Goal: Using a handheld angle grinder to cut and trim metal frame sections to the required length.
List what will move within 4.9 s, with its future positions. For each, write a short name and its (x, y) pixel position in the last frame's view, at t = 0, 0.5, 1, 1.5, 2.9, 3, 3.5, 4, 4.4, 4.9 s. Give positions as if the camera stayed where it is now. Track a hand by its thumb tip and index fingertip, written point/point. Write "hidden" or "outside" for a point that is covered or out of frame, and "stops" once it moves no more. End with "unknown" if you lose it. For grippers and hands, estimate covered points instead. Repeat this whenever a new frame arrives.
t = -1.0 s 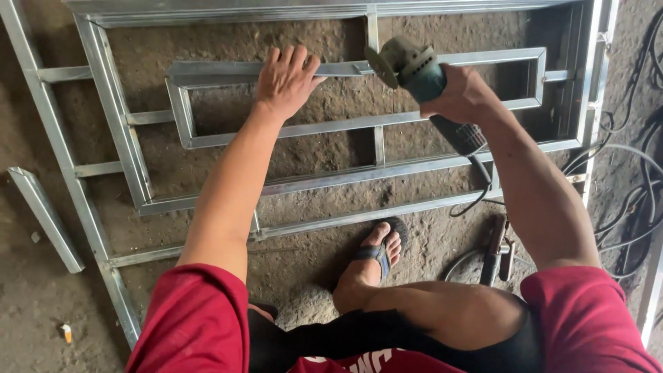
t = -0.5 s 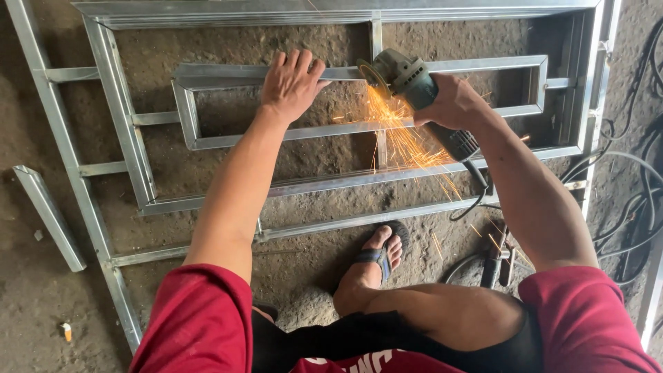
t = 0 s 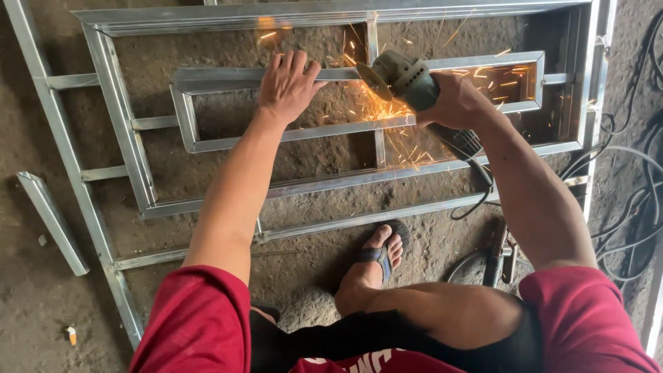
mitered metal tube piece: (269, 78) (267, 78) (271, 76) (315, 106) (315, 96) (320, 93) (319, 97) (319, 102) stops
left hand: (323, 81)/(310, 63) (319, 81)/(309, 63) (318, 61)/(306, 51) (330, 75)/(334, 92) (330, 80)/(329, 52) (334, 81)/(334, 50) (336, 84)/(337, 51) (335, 88)/(336, 55) stops
right hand: (419, 121)/(423, 98) (416, 123)/(420, 97) (421, 119)/(426, 94) (417, 113)/(430, 91) (412, 121)/(429, 87) (407, 122)/(425, 92) (402, 126)/(419, 96) (403, 129)/(418, 99) (404, 129)/(419, 100) (406, 133)/(421, 104)

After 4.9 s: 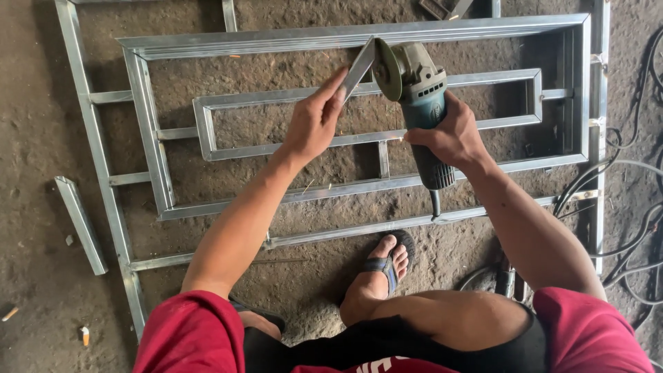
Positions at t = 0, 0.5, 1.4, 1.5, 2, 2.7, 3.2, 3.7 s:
teal angle grinder: (425, 111) (453, 93) (491, 82) (500, 86) (517, 95) (441, 109) (431, 108) (432, 108)
mitered metal tube piece: (327, 112) (324, 115) (405, 169) (404, 161) (381, 140) (353, 114) (354, 118) (349, 104)
left hand: (342, 100)/(344, 70) (320, 93)/(348, 101) (438, 155)/(420, 173) (435, 153)/(418, 166) (419, 118)/(405, 134) (375, 99)/(364, 88) (367, 106)/(360, 86) (367, 92)/(358, 75)
right hand: (409, 137)/(423, 111) (422, 114)/(434, 102) (481, 86)/(465, 89) (493, 88)/(476, 88) (495, 109)/(504, 98) (419, 133)/(443, 112) (409, 130)/(431, 107) (411, 128)/(432, 105)

